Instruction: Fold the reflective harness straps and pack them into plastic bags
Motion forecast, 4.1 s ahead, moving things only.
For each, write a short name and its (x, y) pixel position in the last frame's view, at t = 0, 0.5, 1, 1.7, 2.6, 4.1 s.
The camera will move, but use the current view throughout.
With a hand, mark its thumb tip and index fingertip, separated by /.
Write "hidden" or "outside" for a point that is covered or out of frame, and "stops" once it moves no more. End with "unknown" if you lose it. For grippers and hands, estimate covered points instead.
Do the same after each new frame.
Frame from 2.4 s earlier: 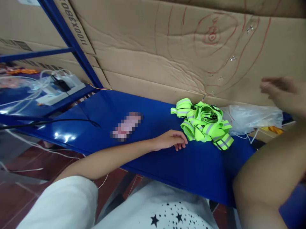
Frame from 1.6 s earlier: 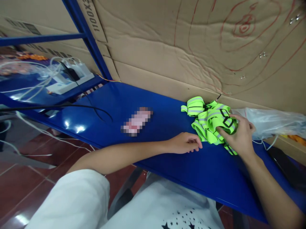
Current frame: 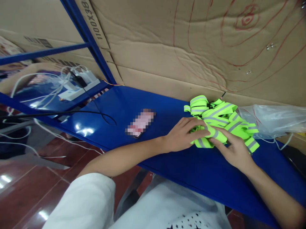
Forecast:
neon green reflective harness: (207, 134) (220, 129) (198, 144) (207, 165) (201, 170) (200, 170)
left hand: (198, 136)/(209, 134) (209, 148)/(202, 139) (207, 134)/(205, 129) (213, 157)/(212, 118) (202, 136)/(205, 127) (206, 149)/(210, 139)
right hand: (210, 140)/(209, 129) (242, 119)/(233, 122) (242, 139)/(227, 117) (224, 130)/(221, 127) (208, 142)/(209, 129) (219, 142)/(210, 123)

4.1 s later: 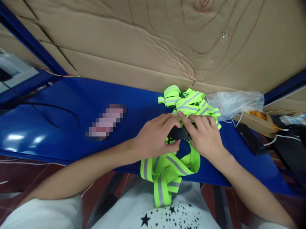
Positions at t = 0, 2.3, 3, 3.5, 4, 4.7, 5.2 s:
neon green reflective harness: (171, 159) (186, 136) (183, 134) (174, 136) (175, 140) (168, 145) (170, 146)
left hand: (176, 138)/(179, 128) (62, 74)/(54, 69) (100, 87)/(89, 77) (154, 123)/(173, 120) (155, 128)/(171, 127) (162, 135)/(180, 115) (168, 133)/(182, 116)
right hand: (189, 129)/(178, 112) (301, 107)/(301, 109) (283, 106)/(288, 97) (203, 145)/(191, 134) (206, 166)/(192, 161) (190, 137)/(177, 123) (194, 137)/(184, 120)

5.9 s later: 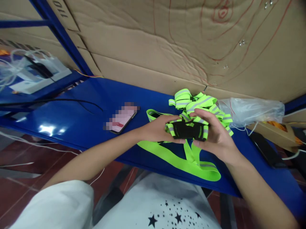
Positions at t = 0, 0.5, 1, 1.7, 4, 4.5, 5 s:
neon green reflective harness: (183, 143) (186, 149) (185, 155) (179, 153) (180, 154) (182, 151) (204, 135)
left hand: (185, 146)/(187, 127) (186, 147)/(184, 140) (180, 155)/(193, 153) (194, 153)/(196, 139) (188, 137)/(202, 153) (195, 150)/(201, 149) (215, 152)/(222, 152)
right hand: (196, 140)/(197, 112) (200, 150)/(191, 147) (208, 139)/(206, 146) (186, 141)/(179, 134) (200, 148)/(190, 142) (194, 140)/(196, 125) (217, 119)/(222, 101)

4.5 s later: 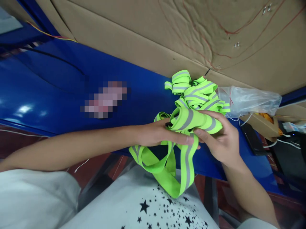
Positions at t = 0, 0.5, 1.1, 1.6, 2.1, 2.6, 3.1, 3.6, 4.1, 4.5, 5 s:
neon green reflective harness: (179, 141) (210, 125) (190, 132) (195, 130) (189, 140) (184, 141) (182, 143) (188, 138) (185, 120) (182, 113) (185, 122)
left hand: (199, 142)/(201, 140) (226, 147)/(230, 146) (209, 126)/(212, 110) (197, 139)/(206, 120) (210, 134)/(213, 134) (202, 111)/(204, 120) (198, 132)/(205, 129) (199, 120)/(203, 125) (187, 116)/(199, 106) (186, 111)/(191, 97) (194, 123)/(194, 104)
right hand: (194, 129)/(198, 112) (226, 107)/(251, 81) (212, 117)/(221, 101) (222, 112)/(253, 89) (211, 118)/(214, 106) (198, 128)/(197, 112) (193, 124)/(197, 107) (204, 127)/(201, 121) (201, 120)/(199, 100) (191, 119)/(195, 120) (210, 110)/(203, 106)

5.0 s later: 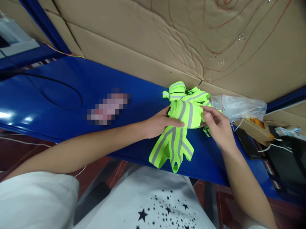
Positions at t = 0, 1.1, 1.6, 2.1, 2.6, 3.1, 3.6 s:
neon green reflective harness: (181, 126) (190, 135) (188, 139) (185, 135) (184, 133) (189, 130) (188, 131)
left hand: (187, 126)/(188, 110) (200, 148)/(201, 131) (196, 150)/(197, 144) (197, 142)/(201, 128) (188, 149)/(189, 122) (192, 151)/(197, 131) (194, 147)/(197, 133)
right hand: (202, 115)/(196, 111) (189, 127)/(202, 114) (198, 134)/(196, 128) (199, 146)/(189, 134) (186, 138)/(185, 114) (188, 133)/(192, 115) (185, 129)/(189, 115)

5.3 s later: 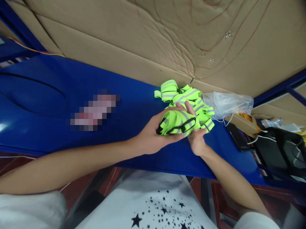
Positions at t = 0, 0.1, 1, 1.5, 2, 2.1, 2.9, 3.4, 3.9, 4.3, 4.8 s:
neon green reflective harness: (176, 123) (176, 117) (178, 117) (175, 111) (171, 108) (171, 106) (175, 113) (179, 124) (189, 125) (186, 137) (174, 145)
clear plastic bag: hidden hidden (197, 100) (205, 98) (199, 102) (194, 103) (190, 108) (185, 112) (182, 122) (182, 136) (176, 138)
left hand: (188, 137)/(186, 113) (189, 132)/(185, 108) (185, 129)/(185, 105) (182, 123)/(171, 102) (179, 113)/(173, 100) (177, 111)/(172, 100) (183, 129)/(174, 105) (175, 128)/(190, 109) (182, 139)/(195, 102) (184, 152)/(195, 123) (190, 127)/(192, 123)
right hand: (201, 130)/(179, 106) (214, 113)/(203, 93) (192, 120)/(193, 118) (193, 118)/(194, 115) (183, 122)/(185, 116) (179, 123)/(180, 118) (181, 126)/(186, 113) (179, 134)/(173, 122) (184, 137)/(200, 117) (189, 148)/(189, 133) (193, 140)/(192, 125)

